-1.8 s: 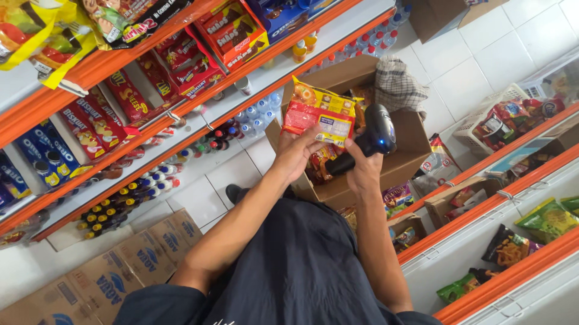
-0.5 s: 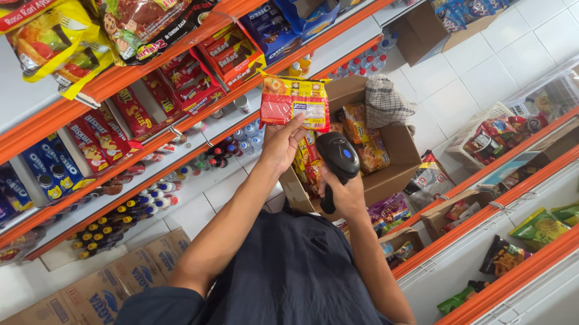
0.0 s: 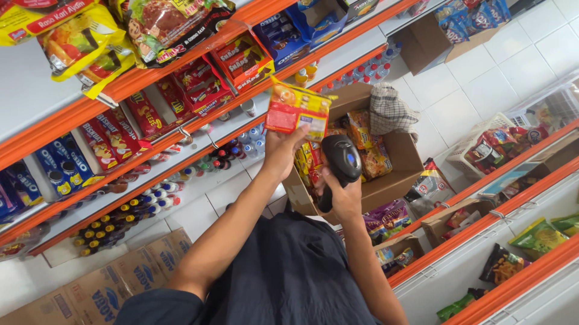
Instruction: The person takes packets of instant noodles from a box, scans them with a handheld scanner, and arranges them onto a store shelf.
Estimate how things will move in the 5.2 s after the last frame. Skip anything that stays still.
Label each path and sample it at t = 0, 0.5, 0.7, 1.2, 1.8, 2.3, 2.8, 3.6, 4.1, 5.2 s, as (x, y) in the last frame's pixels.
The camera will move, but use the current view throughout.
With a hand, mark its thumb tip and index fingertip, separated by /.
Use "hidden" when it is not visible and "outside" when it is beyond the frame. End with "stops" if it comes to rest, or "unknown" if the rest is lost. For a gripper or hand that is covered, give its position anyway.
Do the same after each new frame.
black handheld barcode scanner: (341, 164) (269, 136) (209, 140) (87, 145) outside outside outside outside outside (367, 157)
yellow and red noodle packet: (299, 111) (219, 155) (160, 172) (58, 199) outside outside outside outside outside outside
left hand: (306, 129)/(299, 113) (230, 169)/(220, 158) (151, 189)/(113, 178) (15, 239)/(2, 215) outside outside outside outside outside (299, 186)/(307, 179)
right hand: (324, 170)/(324, 162) (244, 159)/(255, 132) (191, 172)/(195, 143) (77, 176)/(81, 146) outside outside outside outside outside (357, 159)/(358, 157)

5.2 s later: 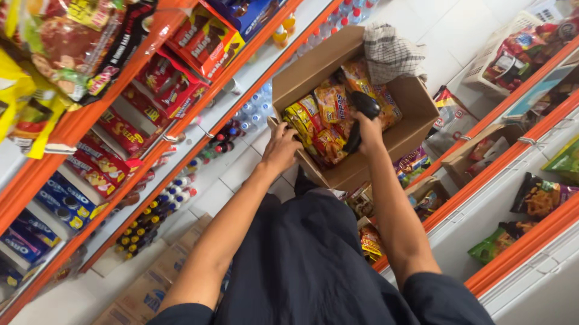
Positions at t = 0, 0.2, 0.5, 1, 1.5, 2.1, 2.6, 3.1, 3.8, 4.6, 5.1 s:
black handheld barcode scanner: (364, 110) (341, 117) (321, 136) (315, 141) (350, 116) (346, 129) (321, 141) (247, 161) (186, 182) (153, 215) (142, 245)
yellow and red noodle packet: (330, 144) (330, 144) (330, 144) (324, 151) (331, 143) (296, 131) (224, 159) (103, 217) (12, 256) outside outside
left hand: (294, 159)/(301, 149) (291, 150)/(300, 148) (291, 151)/(300, 148) (293, 150)/(303, 143) (317, 164)/(328, 133) (299, 133)/(297, 122) (262, 156)/(259, 138) (185, 189)/(182, 166) (117, 215)/(128, 191) (71, 229)/(68, 200) (51, 235)/(46, 208)
right hand: (353, 114)/(353, 112) (336, 127)/(337, 124) (324, 145)/(328, 139) (318, 151)/(320, 138) (348, 134)/(336, 119) (323, 146)/(331, 127) (289, 160)/(302, 134) (220, 184)/(231, 155) (162, 209)/(172, 169) (143, 230)/(137, 207) (137, 266)/(136, 250)

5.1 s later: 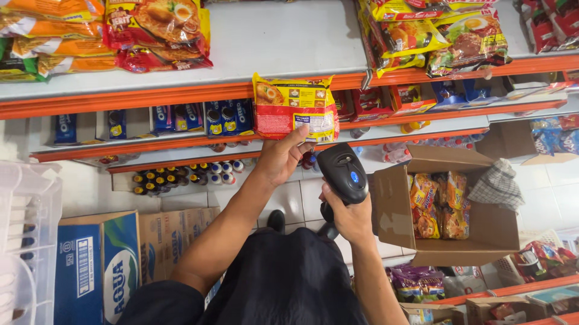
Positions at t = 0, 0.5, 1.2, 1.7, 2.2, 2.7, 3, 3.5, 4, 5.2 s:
black handheld barcode scanner: (342, 177) (356, 138) (307, 74) (231, 68) (202, 32) (191, 68) (244, 93) (396, 199) (446, 222) (456, 213)
yellow and red noodle packet: (295, 109) (300, 136) (241, 93) (186, 51) (166, 35) (171, 28) (167, 14) hidden hidden hidden
orange and white Sedaap noodle packet: (464, 187) (464, 187) (464, 187) (464, 187) (464, 187) (464, 187) (464, 187) (464, 187) (464, 187) (464, 204)
left hand: (304, 128)/(307, 112) (296, 145)/(294, 129) (177, 121)/(205, 91) (176, 85)/(186, 69) (176, 87)/(152, 75) (192, 87)/(166, 73) (191, 97)/(184, 91) (385, 195)/(392, 183) (396, 223)/(415, 206) (419, 213)/(444, 194)
right hand: (325, 188)/(327, 178) (332, 152)/(340, 128) (271, 94)/(288, 67) (214, 94)/(226, 42) (202, 53)/(217, 34) (193, 82)/(187, 36) (248, 109)/(247, 80) (389, 206)/(402, 197) (438, 218)/(438, 218) (444, 217)/(447, 207)

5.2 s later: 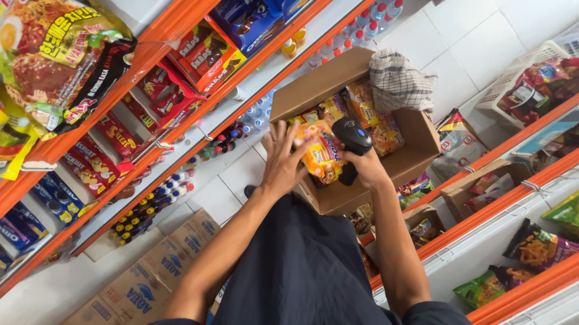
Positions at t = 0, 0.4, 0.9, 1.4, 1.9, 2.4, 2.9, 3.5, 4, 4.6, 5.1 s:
black handheld barcode scanner: (352, 140) (361, 152) (357, 165) (356, 189) (380, 216) (409, 207) (364, 189) (358, 189) (396, 176) (250, 170) (98, 226)
orange and white Sedaap noodle packet: (320, 152) (310, 128) (298, 135) (279, 140) (293, 150) (306, 120) (313, 107) (310, 114) (324, 185) (210, 227) (46, 287)
left hand: (307, 168)/(313, 139) (310, 141)/(310, 129) (301, 156)/(305, 136) (281, 180)/(289, 146) (288, 179)/(302, 154) (309, 152)/(323, 129) (317, 134)/(330, 114) (318, 141)/(329, 116) (310, 189)/(325, 192) (178, 209)/(188, 176) (27, 283)/(34, 266)
right hand: (339, 154)/(339, 139) (338, 159)/(344, 147) (325, 175)/(341, 152) (314, 189)/(342, 170) (329, 203)/(363, 194) (373, 194)/(387, 189) (338, 195)/(342, 191) (329, 199)/(335, 185) (383, 189)/(372, 159) (239, 210)/(234, 154) (107, 259)/(89, 216)

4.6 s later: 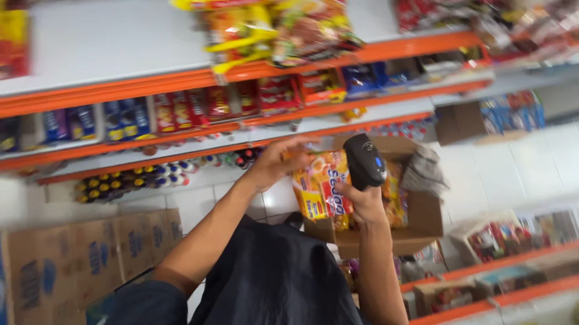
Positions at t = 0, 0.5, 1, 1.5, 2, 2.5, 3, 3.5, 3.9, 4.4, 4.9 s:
black handheld barcode scanner: (364, 163) (246, 139) (130, 102) (10, 153) outside outside outside outside outside (252, 158) (394, 206)
orange and white Sedaap noodle packet: (323, 184) (160, 162) (9, 149) outside outside outside outside outside outside hidden hidden
left hand: (307, 160)/(317, 145) (140, 150)/(153, 141) (36, 161)/(40, 132) outside outside outside outside outside outside (238, 149)/(242, 140) (342, 200)/(358, 186)
right hand: (338, 187)/(355, 149) (227, 166)/(233, 130) (105, 130)/(112, 99) (16, 136)/outside outside outside outside outside outside (254, 167)/(260, 151) (382, 203)/(385, 200)

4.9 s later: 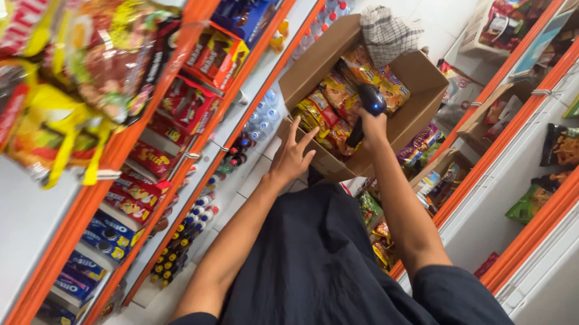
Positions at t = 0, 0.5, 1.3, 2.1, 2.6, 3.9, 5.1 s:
black handheld barcode scanner: (370, 103) (330, 113) (357, 96) (332, 122) (282, 159) (178, 210) (193, 257)
yellow and red noodle packet: (317, 113) (317, 113) (325, 114) (279, 126) (247, 155) (168, 192) (150, 193)
left hand: (315, 152)/(317, 127) (324, 145)/(323, 122) (330, 137)/(313, 103) (244, 148)/(251, 138) (204, 208)/(185, 185) (131, 263)/(133, 234) (128, 257)/(124, 235)
right hand: (356, 110)/(357, 105) (325, 124)/(326, 115) (345, 110)/(346, 100) (309, 140)/(319, 119) (262, 178)/(267, 160) (170, 237)/(168, 213) (191, 278)/(192, 271)

